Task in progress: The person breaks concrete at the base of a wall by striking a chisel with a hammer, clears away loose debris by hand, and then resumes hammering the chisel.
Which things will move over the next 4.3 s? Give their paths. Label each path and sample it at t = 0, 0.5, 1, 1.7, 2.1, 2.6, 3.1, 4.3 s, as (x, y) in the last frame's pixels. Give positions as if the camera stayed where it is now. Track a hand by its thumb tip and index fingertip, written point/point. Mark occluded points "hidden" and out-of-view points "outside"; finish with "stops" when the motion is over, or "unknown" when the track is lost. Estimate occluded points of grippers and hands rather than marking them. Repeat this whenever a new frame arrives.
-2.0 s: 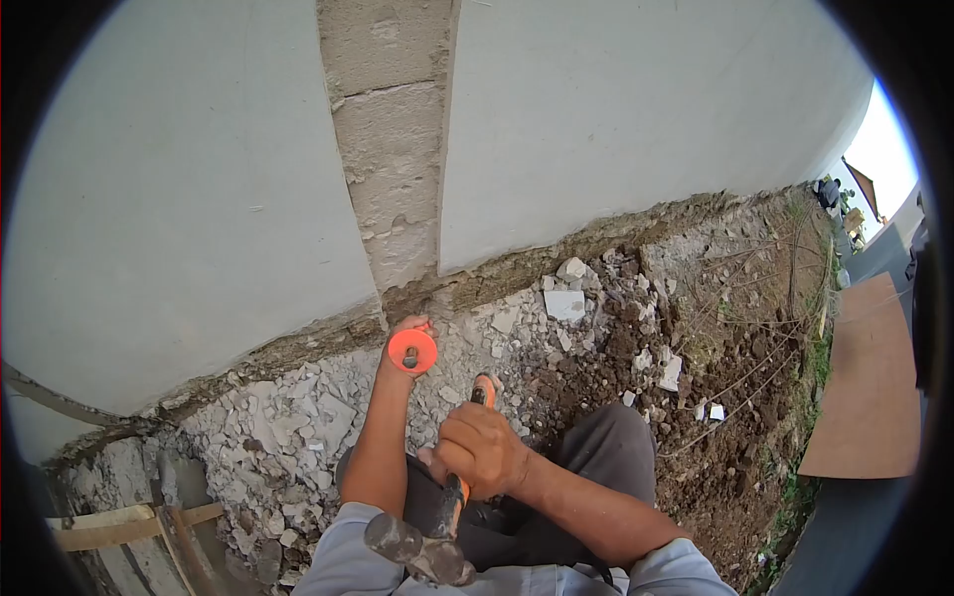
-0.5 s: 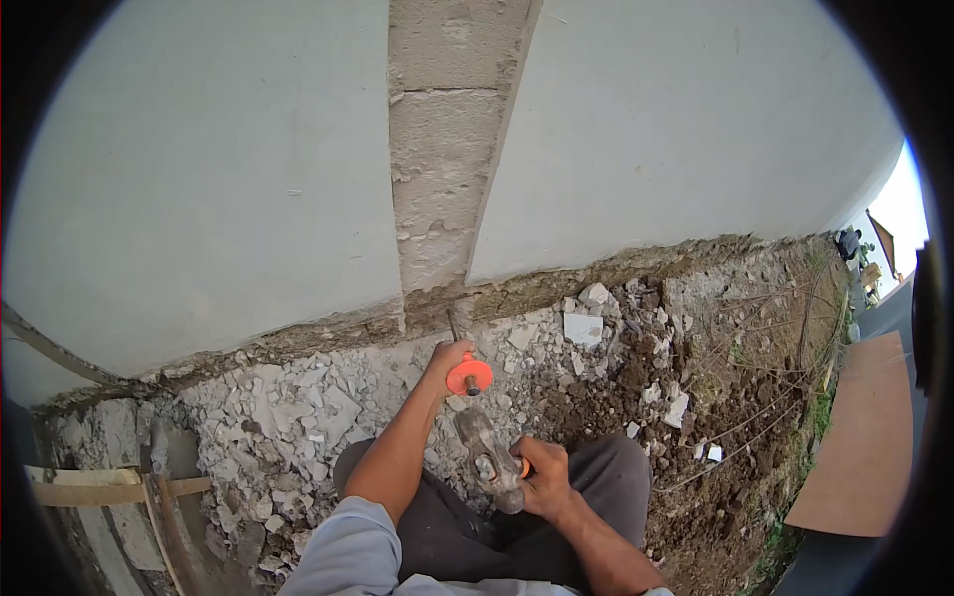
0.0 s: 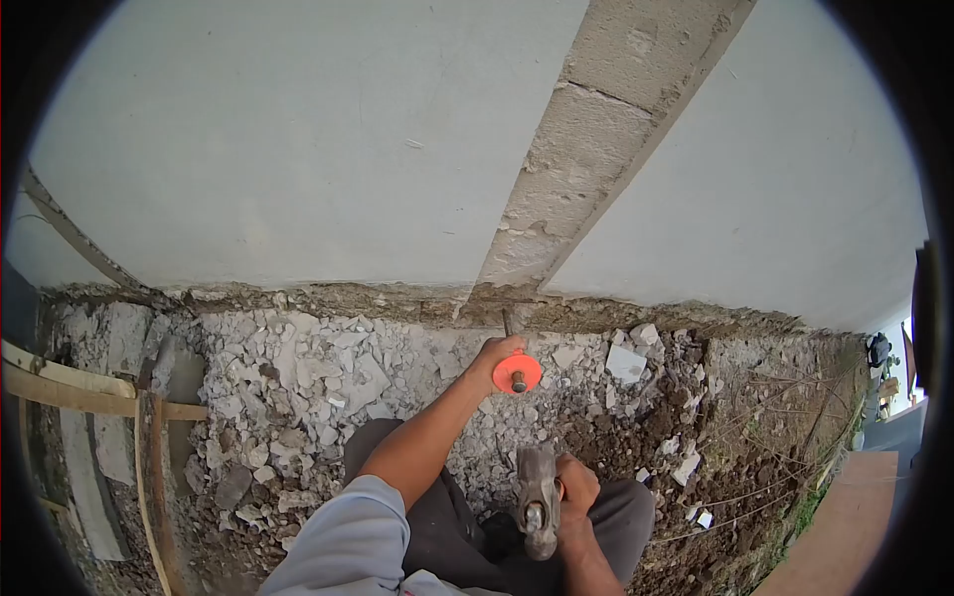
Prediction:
hammer with orange and black handle: (541, 496) (582, 539) (556, 479) (583, 454) (562, 429) (566, 424) (572, 486) (551, 412)
right hand: (541, 476)/(551, 479) (546, 473)/(562, 481) (543, 437)/(553, 437) (551, 459)/(560, 468) (538, 446)/(550, 454) (543, 437)/(554, 450) (556, 472)/(565, 478) (537, 428)/(549, 436)

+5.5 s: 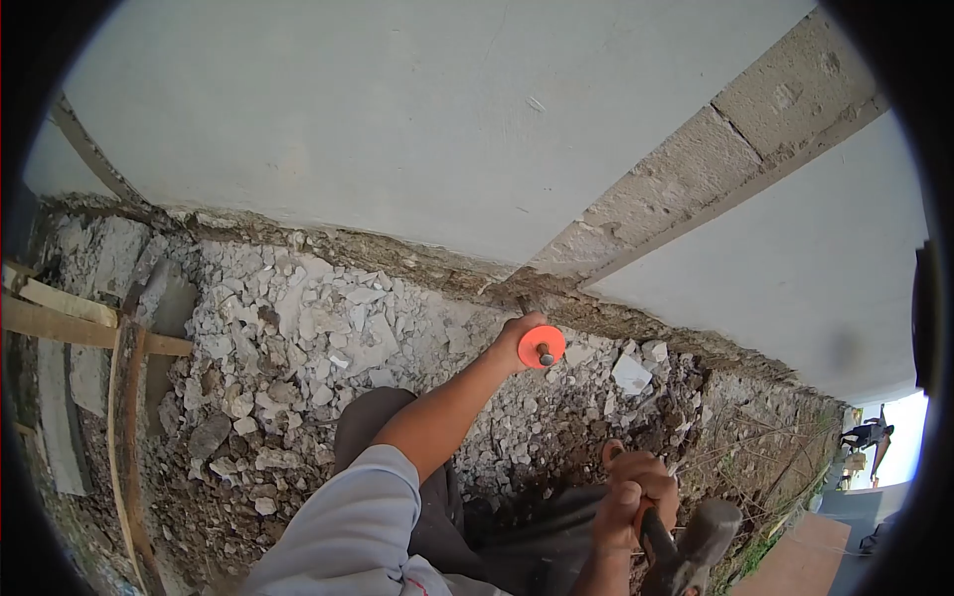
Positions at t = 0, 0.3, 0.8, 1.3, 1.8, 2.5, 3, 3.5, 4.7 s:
steel chisel with orange hand guard: (541, 346) (539, 342) (546, 356) (553, 374) stops
hammer with orange and black handle: (666, 548) (570, 417) (594, 486) (603, 514) (558, 437) (643, 493) (642, 481) (580, 450) (560, 435)
left hand: (544, 322)/(537, 327) (538, 325)/(534, 330) (545, 322)/(546, 331) (557, 340)/(553, 349) (553, 335)/(548, 345) stops
right hand: (630, 485)/(623, 480) (547, 434)/(553, 448) (568, 469)/(575, 479) (574, 502)/(578, 506) (536, 447)/(540, 460) (612, 469)/(606, 480) (607, 465)/(603, 475) (557, 460)/(560, 475) (535, 439)/(534, 452)

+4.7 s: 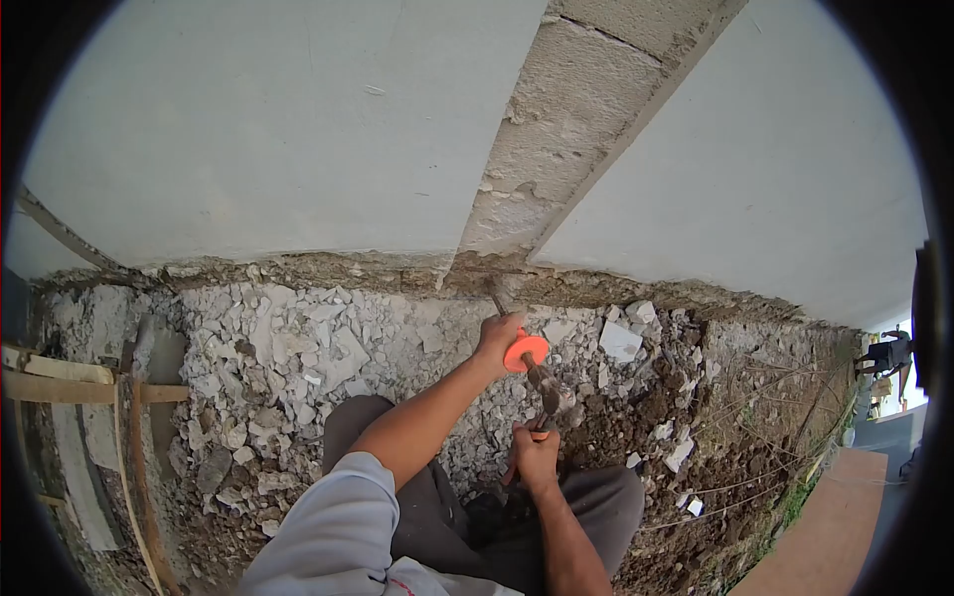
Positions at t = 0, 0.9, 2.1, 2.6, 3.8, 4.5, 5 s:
steel chisel with orange hand guard: (525, 352) (524, 341) (513, 338) (511, 328) (512, 318) stops
hammer with orange and black handle: (543, 417) (653, 500) (538, 408) (540, 394) (528, 397) (627, 388) (574, 383)
left hand: (523, 311)/(523, 322) (515, 307)/(516, 318) (509, 308)/(509, 315) (507, 303)/(508, 309) (503, 299)/(508, 302) (500, 294)/(506, 301) (507, 302)/(508, 305)
right hand: (517, 426)/(518, 440) (617, 445)/(603, 456) (515, 422)/(523, 436) (520, 409)/(527, 426) (512, 415)/(521, 424) (584, 397)/(587, 410) (547, 404)/(555, 415)

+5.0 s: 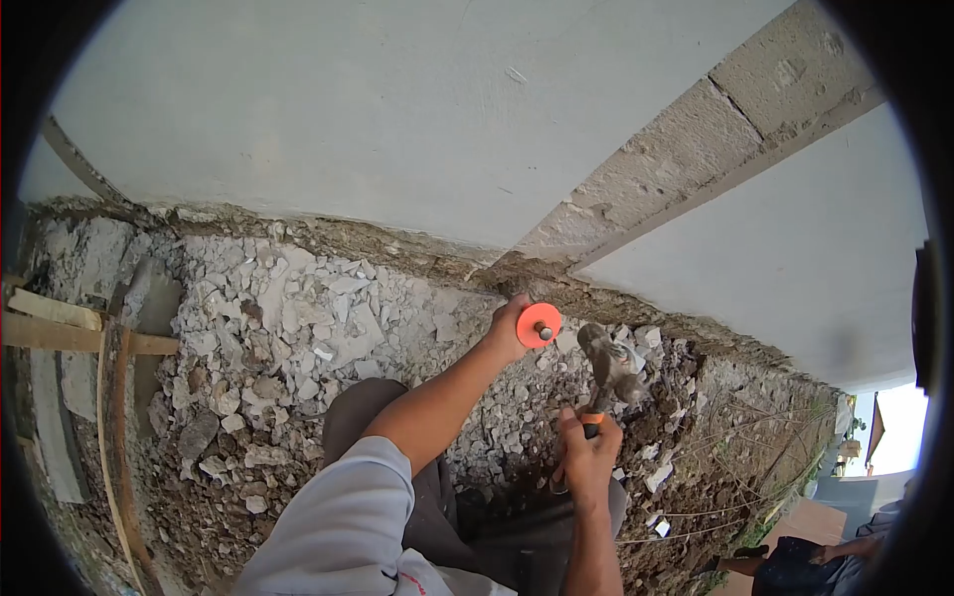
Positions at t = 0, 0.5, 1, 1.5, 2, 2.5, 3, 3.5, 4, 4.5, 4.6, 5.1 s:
steel chisel with orange hand guard: (538, 325) (535, 326) (498, 351) (499, 395) (452, 453) (443, 445) (445, 441) (444, 444) (445, 455) (424, 473) (397, 466) (391, 438)
hammer with orange and black handle: (599, 399) (547, 422) (553, 453) (558, 459) (702, 536) (758, 440) (633, 419) (586, 412) (588, 409) (606, 412) (612, 411) (620, 391)
left hand: (533, 306)/(533, 309) (529, 296)/(530, 303) (498, 320)/(496, 328) (527, 380)/(517, 384) (477, 441)/(472, 434) (465, 432)/(455, 423) (465, 430)/(457, 423) (464, 432)/(456, 423) (465, 446)/(457, 436) (443, 459)/(440, 444) (417, 451)/(414, 436) (403, 422)/(403, 412)
right hand: (571, 416)/(576, 426) (528, 431)/(530, 440) (541, 458)/(540, 463) (544, 463)/(542, 468) (727, 513)/(710, 490) (794, 390)/(784, 369) (654, 396)/(643, 400) (594, 399)/(590, 398) (599, 395)/(597, 392) (601, 418)/(605, 405) (601, 425)/(610, 411) (617, 408)/(617, 399)

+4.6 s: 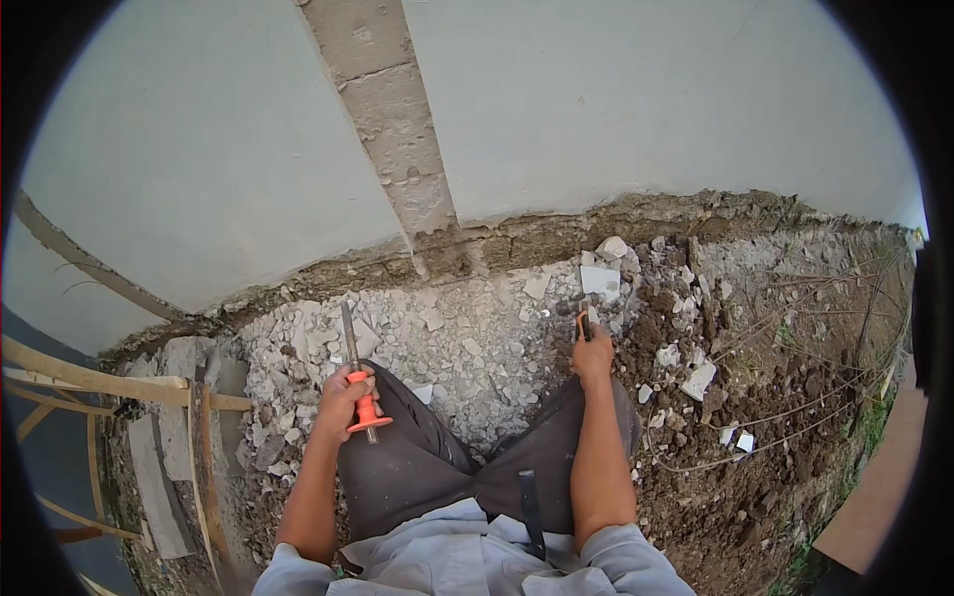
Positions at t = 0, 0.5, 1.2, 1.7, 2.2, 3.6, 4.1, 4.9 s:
hammer with orange and black handle: (586, 325) (579, 301) (578, 299) (574, 295) (568, 296) stops
right hand: (578, 341)/(588, 327) (580, 316)/(582, 310) (572, 304)/(575, 310) (565, 301)/(575, 305) (562, 298)/(575, 305) (558, 298)/(572, 311) stops

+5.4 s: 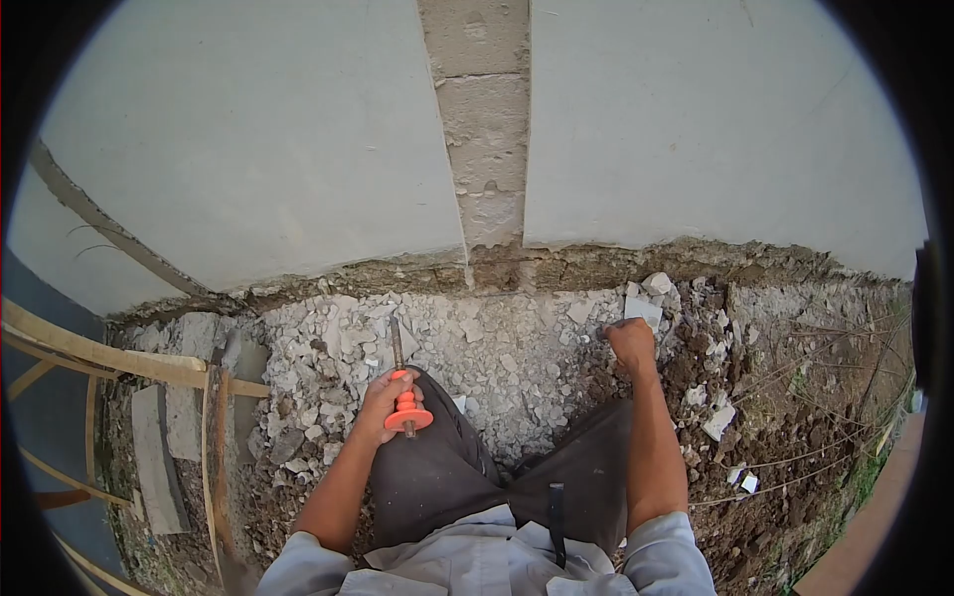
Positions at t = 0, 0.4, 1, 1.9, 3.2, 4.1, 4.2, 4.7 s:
steel chisel with orange hand guard: (404, 396) (405, 397) (411, 401) (516, 348) (496, 323) (504, 324) stops
hammer with orange and black handle: (611, 331) (617, 331) (608, 367) (587, 372) (513, 382) (521, 390) (509, 425) (521, 449)
left hand: (407, 376)/(415, 375) (401, 369)/(415, 375) (413, 374)/(420, 378) (522, 323)/(523, 330) (489, 288)/(507, 297) (498, 287)/(508, 296) stops
right hand: (608, 330)/(617, 341) (612, 334)/(618, 336) (591, 373)/(593, 377) (566, 386)/(571, 397) (523, 387)/(533, 389) (531, 400)/(540, 394) (518, 410)/(529, 404) (527, 410)/(531, 404)

